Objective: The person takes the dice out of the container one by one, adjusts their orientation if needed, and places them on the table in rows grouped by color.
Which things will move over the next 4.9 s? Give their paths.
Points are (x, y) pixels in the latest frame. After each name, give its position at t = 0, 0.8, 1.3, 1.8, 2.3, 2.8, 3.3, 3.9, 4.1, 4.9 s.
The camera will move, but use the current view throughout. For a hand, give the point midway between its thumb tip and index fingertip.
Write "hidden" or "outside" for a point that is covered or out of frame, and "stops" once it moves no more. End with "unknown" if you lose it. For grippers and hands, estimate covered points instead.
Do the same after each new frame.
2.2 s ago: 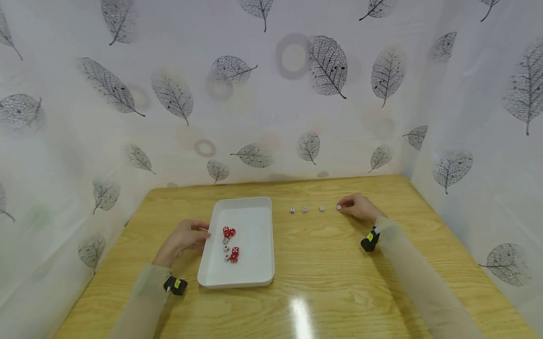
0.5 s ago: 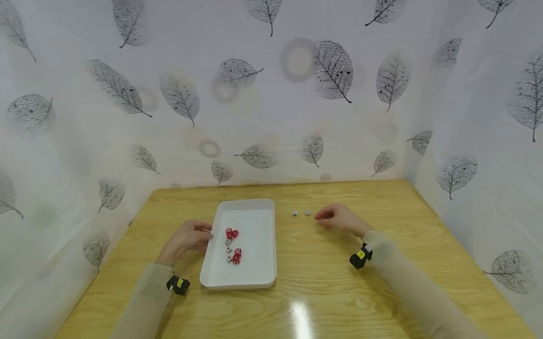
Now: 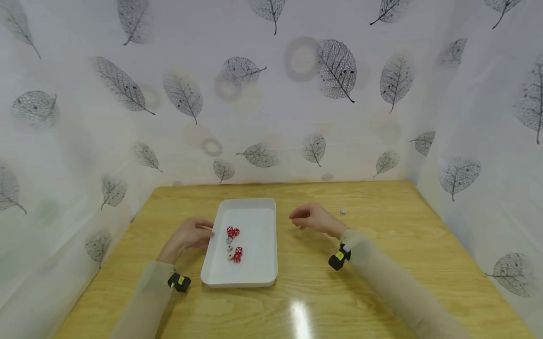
white die: (229, 240) (229, 240) (229, 240) (229, 240) (229, 241) (230, 241) (233, 236) (245, 224) (253, 219) (298, 212)
right hand: (291, 220) (254, 218) (233, 232) (230, 242) (229, 243) (229, 244) (231, 239) (243, 226) (251, 222) (295, 213)

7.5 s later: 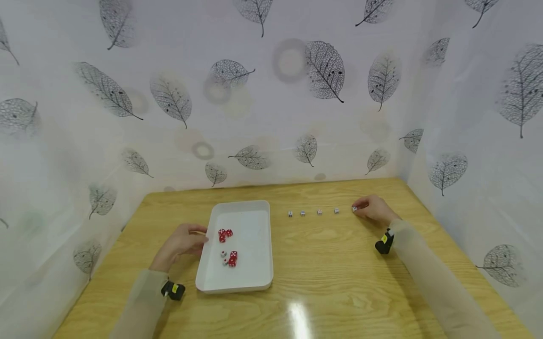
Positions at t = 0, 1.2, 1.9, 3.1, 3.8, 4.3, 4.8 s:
right hand: (353, 210) (353, 211) (357, 210) (315, 222) (271, 221) (245, 225) (225, 244)

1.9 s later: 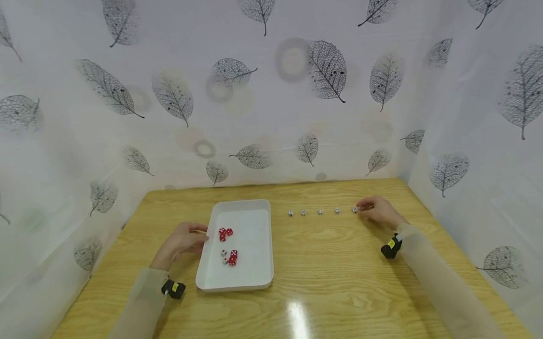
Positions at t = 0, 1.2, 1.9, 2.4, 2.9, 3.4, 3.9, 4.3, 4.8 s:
right hand: (357, 210) (315, 222) (272, 220) (246, 224) (225, 243) (223, 250) (220, 254) (220, 254) (222, 246)

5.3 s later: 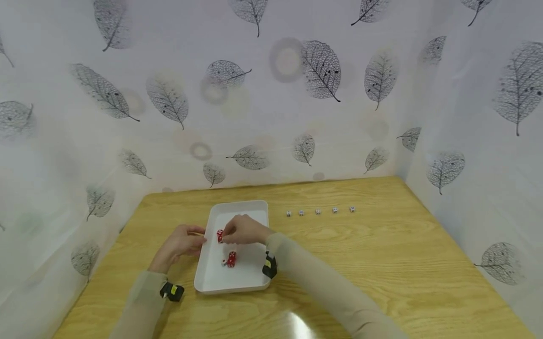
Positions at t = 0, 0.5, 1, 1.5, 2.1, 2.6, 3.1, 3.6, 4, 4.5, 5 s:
white die: (222, 239) (231, 227) (249, 220) (274, 217) (301, 219) (320, 222) (342, 220) (358, 213) (366, 208) stops
right hand: (222, 241) (229, 228) (246, 223) (272, 220) (299, 221) (319, 223) (340, 222) (356, 214) (365, 209) stops

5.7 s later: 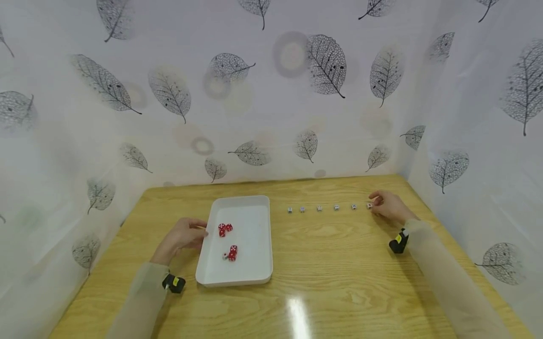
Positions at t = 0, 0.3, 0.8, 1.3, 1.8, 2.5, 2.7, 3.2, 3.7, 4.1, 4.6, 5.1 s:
right hand: (371, 204) (366, 202) (333, 208) (305, 209) (271, 211) (241, 217) (233, 222) (226, 241) (222, 255) (223, 258) (225, 258) (222, 250)

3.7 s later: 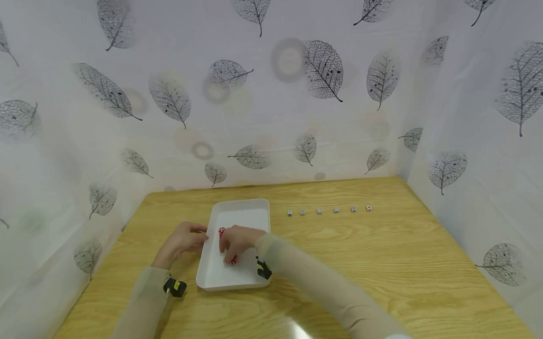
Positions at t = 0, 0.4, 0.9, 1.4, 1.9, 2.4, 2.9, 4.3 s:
white die: (226, 261) (225, 263) (225, 262) (224, 250) (223, 238) (233, 226) (250, 220) (297, 212)
right hand: (222, 258) (223, 261) (225, 261) (222, 253) (221, 240) (231, 229) (247, 223) (294, 214)

